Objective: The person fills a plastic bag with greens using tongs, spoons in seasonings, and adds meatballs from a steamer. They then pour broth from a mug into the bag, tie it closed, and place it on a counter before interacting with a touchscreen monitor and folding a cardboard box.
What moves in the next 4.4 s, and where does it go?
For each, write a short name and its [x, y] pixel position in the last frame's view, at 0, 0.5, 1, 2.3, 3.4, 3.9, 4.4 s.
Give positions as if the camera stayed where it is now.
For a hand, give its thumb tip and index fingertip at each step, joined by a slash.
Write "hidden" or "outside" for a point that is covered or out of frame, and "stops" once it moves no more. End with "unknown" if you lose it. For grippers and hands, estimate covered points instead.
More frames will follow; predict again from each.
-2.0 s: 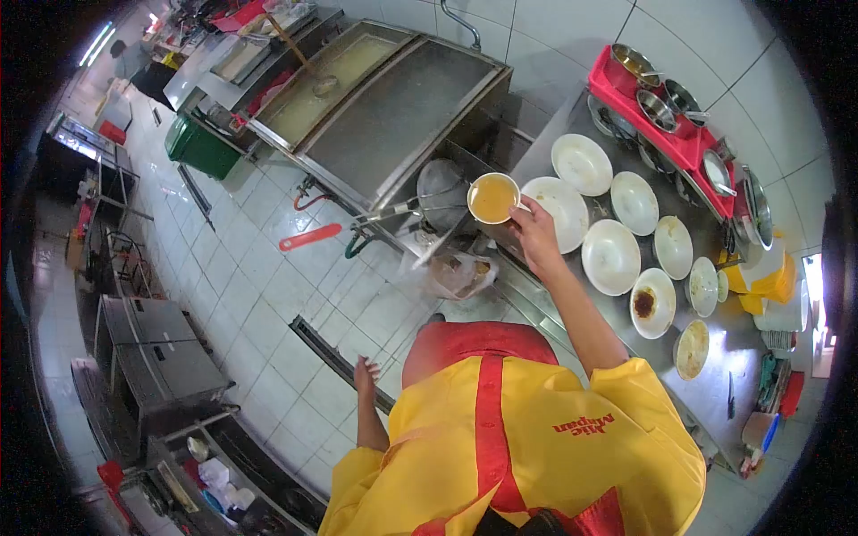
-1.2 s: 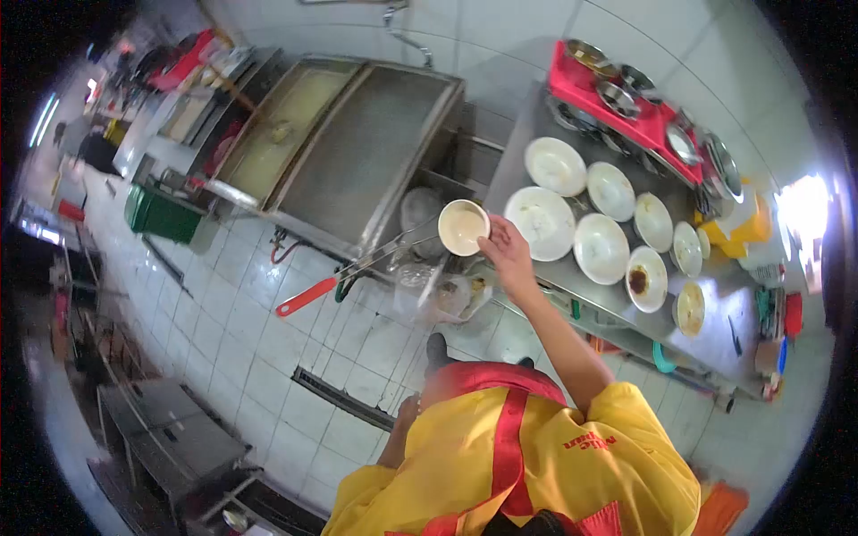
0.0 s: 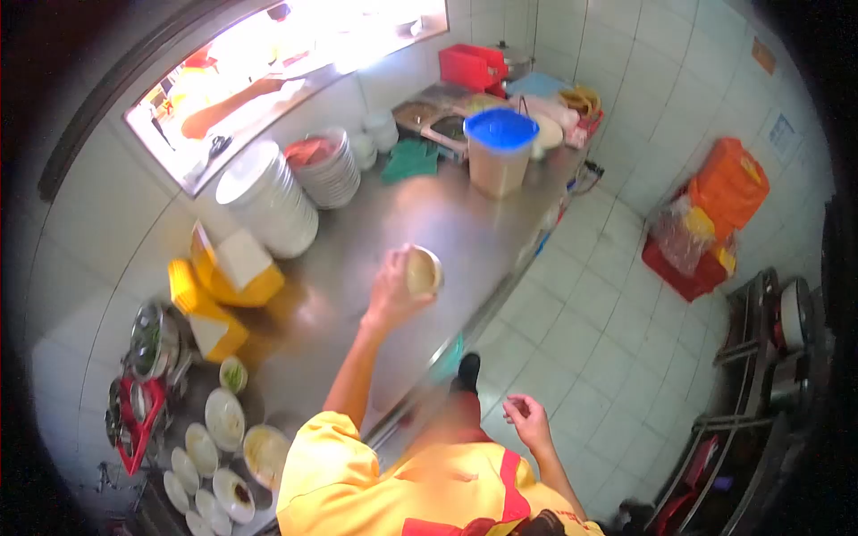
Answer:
small cream bowl: [421, 272] [375, 117] [379, 123] stops
left hand: [429, 293]/[410, 242] [388, 119]/[365, 90] [445, 173]/[429, 171] [553, 168]/[546, 169] [356, 340]/[340, 359] [438, 304]/[419, 312] unknown
right hand: [505, 402]/[508, 396] [585, 319]/[592, 313] [603, 161]/[602, 162] [553, 92]/[551, 92] [498, 254]/[503, 246] [503, 247]/[505, 243] unknown

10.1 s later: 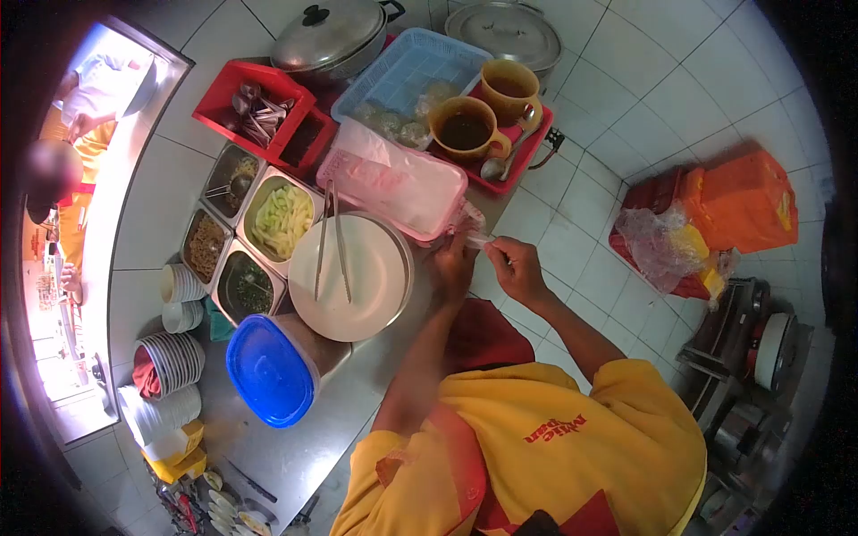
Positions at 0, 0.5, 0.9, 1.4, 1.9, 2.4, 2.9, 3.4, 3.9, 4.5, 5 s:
red-printed pack of plastic bags: [466, 221] [461, 223] [455, 231] [449, 239] [466, 238] [560, 328] [558, 334] [561, 350] [540, 364] [540, 345] [531, 355]
left hand: [469, 240]/[465, 226] [477, 250]/[463, 244] [463, 234]/[448, 229] [467, 243]/[440, 239] [485, 250]/[468, 257] [555, 332]/[533, 332] [538, 346]/[526, 338] [549, 351]/[537, 349] [519, 368]/[508, 358] [524, 353]/[509, 348] [518, 368]/[505, 358]
right hand: [487, 246]/[494, 253] [468, 237]/[468, 231] [465, 247]/[462, 239] [480, 243]/[481, 239] [510, 263]/[507, 251] [557, 323]/[541, 332] [548, 324]/[539, 329] [530, 347]/[529, 350] [515, 347]/[507, 351] [516, 349]/[513, 343] [526, 334]/[514, 343]

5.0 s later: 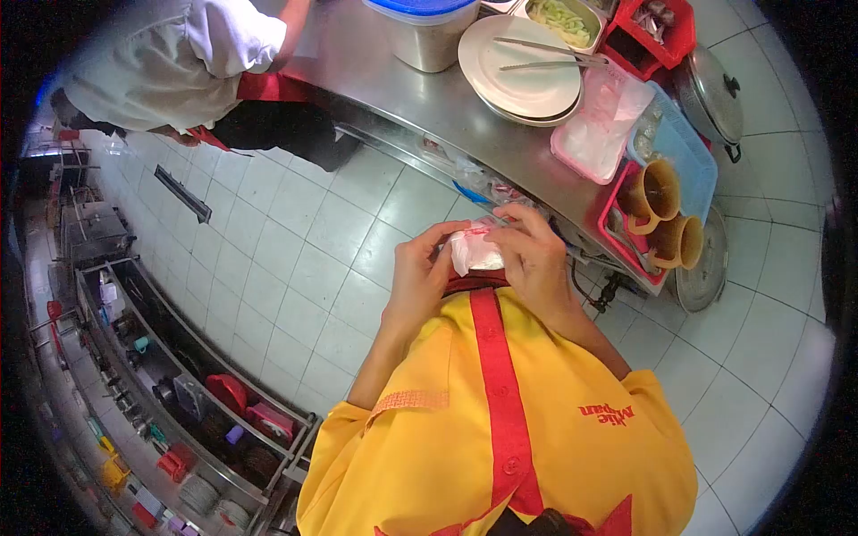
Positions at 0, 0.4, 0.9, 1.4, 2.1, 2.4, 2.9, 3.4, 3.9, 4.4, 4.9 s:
red-printed pack of plastic bags: [476, 251] [479, 256] [482, 261] [485, 261] [482, 268] [478, 273] [448, 262] [460, 263] [470, 272] [524, 239] [522, 218]
clear plastic bag: hidden hidden hidden hidden [501, 245] [497, 256] [591, 257] [474, 258] [562, 290] [562, 289] [568, 215]
left hand: [456, 238]/[467, 222] [466, 234]/[469, 226] [469, 244]/[470, 232] [469, 241]/[478, 221] [474, 257]/[481, 240] [463, 253]/[475, 237] [440, 243]/[448, 224] [450, 253]/[459, 229] [456, 274]/[465, 249] [477, 271]/[486, 235] [478, 256]/[507, 232]
right hand: [504, 241]/[495, 227] [485, 239]/[485, 227] [502, 218]/[504, 215] [512, 222]/[508, 220] [501, 244]/[508, 239] [524, 258]/[515, 240] [718, 253]/[716, 250] [479, 270]/[470, 245] [488, 265]/[492, 256] [487, 276]/[494, 256] [601, 156]/[590, 166]

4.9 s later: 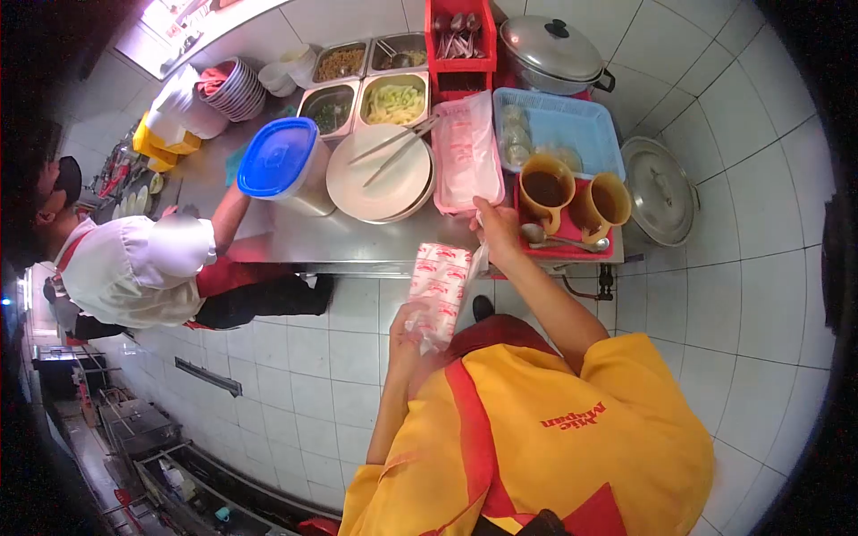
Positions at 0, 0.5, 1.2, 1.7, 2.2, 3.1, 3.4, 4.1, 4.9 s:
red-printed pack of plastic bags: [437, 288] [473, 202] [456, 201] [456, 201] [456, 201] hidden hidden hidden hidden
clear plastic bag: [479, 260] [497, 239] [441, 268] [297, 375] [225, 381] [244, 310] [254, 283] [214, 356] [192, 351]
left hand: [419, 336]/[427, 307] [468, 217]/[457, 192] [416, 268]/[415, 253] [296, 364]/[297, 354] [226, 391]/[234, 384] [238, 305]/[241, 298] [248, 290]/[253, 290] [229, 368]/[226, 355] [181, 357]/[185, 355]
right hand: [475, 194]/[473, 209] [498, 149]/[497, 164] [439, 229]/[439, 231] [267, 350]/[264, 333] [234, 373]/[242, 363] [260, 281]/[264, 282] [251, 281]/[254, 277] [210, 375]/[216, 370] [190, 345]/[194, 334]

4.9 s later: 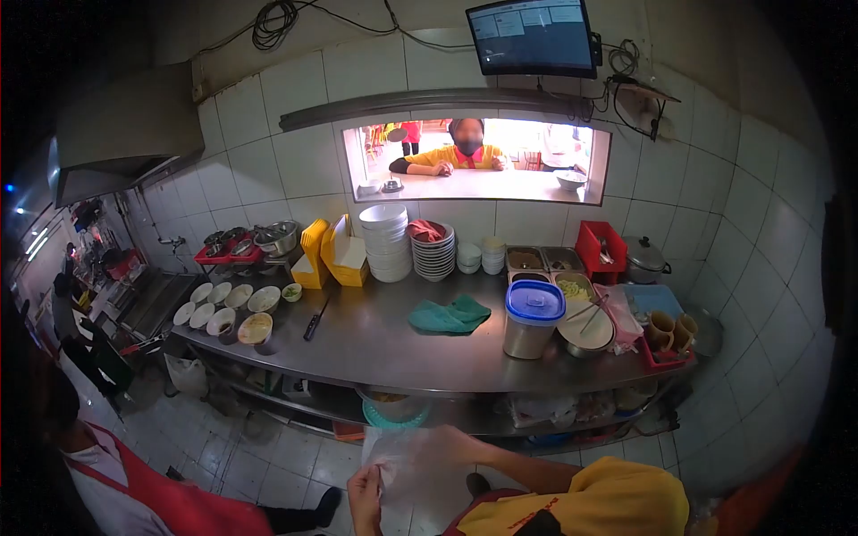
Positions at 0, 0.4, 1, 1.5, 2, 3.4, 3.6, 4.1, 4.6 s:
clear plastic bag: [406, 462] [431, 466] [427, 468] [405, 442] [377, 429] [411, 482] [416, 483] [411, 486] [370, 492]
left hand: [378, 468]/[385, 467] [405, 468]/[406, 467] [405, 461]/[406, 460] [379, 427]/[379, 422] [327, 431]/[329, 427] [393, 489]/[395, 485] [401, 492]/[405, 483] [401, 492]/[405, 490] [359, 492]/[360, 489]
right hand: [415, 453]/[414, 444] [435, 448]/[438, 449] [442, 464]/[441, 461] [431, 398]/[420, 399] [427, 444]/[424, 443] [424, 464]/[422, 470] [428, 446]/[421, 452] [417, 466]/[410, 462] [382, 479]/[372, 478]

